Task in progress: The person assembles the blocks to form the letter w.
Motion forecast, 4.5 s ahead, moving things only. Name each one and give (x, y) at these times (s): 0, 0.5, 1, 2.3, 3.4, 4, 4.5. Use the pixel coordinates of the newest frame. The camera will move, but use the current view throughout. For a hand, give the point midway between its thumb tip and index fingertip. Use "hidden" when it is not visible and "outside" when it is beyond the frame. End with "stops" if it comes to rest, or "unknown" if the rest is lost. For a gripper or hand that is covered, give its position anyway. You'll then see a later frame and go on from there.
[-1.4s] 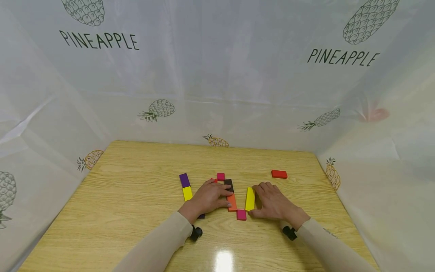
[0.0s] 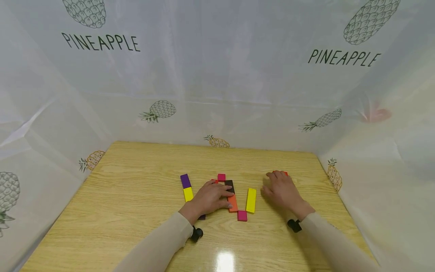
red rectangular block: (285, 174) (273, 176) (277, 179) (280, 178) (256, 178) stops
right hand: (269, 183) (276, 181) (279, 182) (286, 184) (262, 182) stops

